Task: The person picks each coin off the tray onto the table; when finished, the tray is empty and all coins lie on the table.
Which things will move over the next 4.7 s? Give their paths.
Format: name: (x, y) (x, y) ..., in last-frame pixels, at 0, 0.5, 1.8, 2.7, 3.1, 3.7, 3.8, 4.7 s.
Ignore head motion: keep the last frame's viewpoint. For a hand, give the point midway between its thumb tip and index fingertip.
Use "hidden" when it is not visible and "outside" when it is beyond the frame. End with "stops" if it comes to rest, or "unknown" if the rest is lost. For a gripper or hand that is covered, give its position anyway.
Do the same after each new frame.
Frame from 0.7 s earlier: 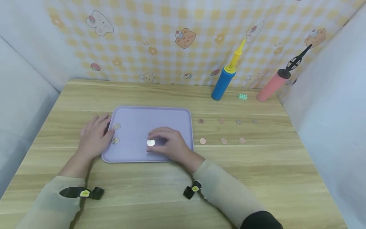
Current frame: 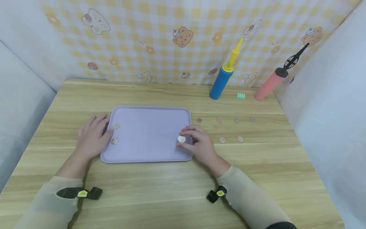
silver coin: (181, 139) (224, 130) (255, 138) stops
right hand: (176, 141) (220, 131) (253, 139) (253, 138) (255, 131) (228, 129) (221, 130) (160, 139)

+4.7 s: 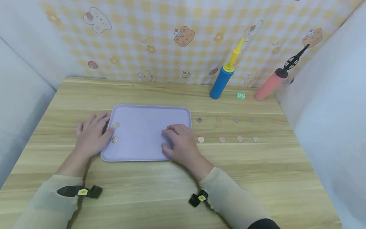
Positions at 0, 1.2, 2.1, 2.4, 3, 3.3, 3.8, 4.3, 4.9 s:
silver coin: (115, 139) (113, 140) (116, 145) (117, 146) (118, 149) (116, 151) (116, 149) (118, 142) (136, 147)
right hand: (160, 138) (110, 144) (115, 145) (114, 147) (114, 150) (112, 151) (109, 152) (112, 144) (130, 150)

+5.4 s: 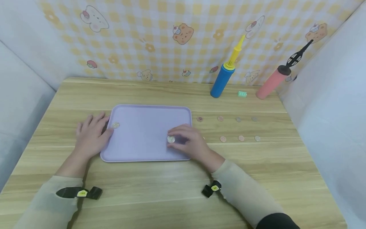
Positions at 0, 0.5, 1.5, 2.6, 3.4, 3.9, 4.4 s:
silver coin: (171, 139) (218, 123) (274, 120) hidden hidden (270, 119) (270, 119)
right hand: (165, 142) (214, 124) (271, 118) (270, 116) (269, 114) (232, 107) (196, 108)

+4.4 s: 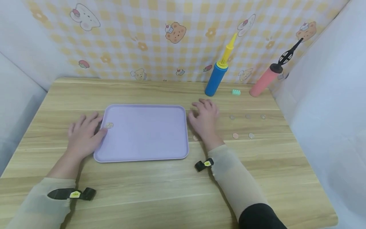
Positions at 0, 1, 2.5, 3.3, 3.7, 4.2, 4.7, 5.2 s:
silver coin: (110, 125) (110, 125) (112, 134) (111, 135) (110, 134) (110, 139) (114, 145) (144, 142)
right hand: (190, 107) (126, 132) (105, 134) (102, 137) (101, 134) (101, 142) (106, 150) (138, 145)

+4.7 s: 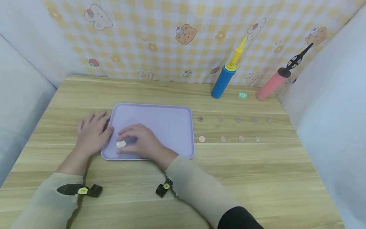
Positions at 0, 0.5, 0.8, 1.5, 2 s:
silver coin: (121, 144) (151, 141) (179, 133) (235, 129) (277, 139)
right hand: (114, 148) (146, 144) (174, 136) (231, 130) (273, 138)

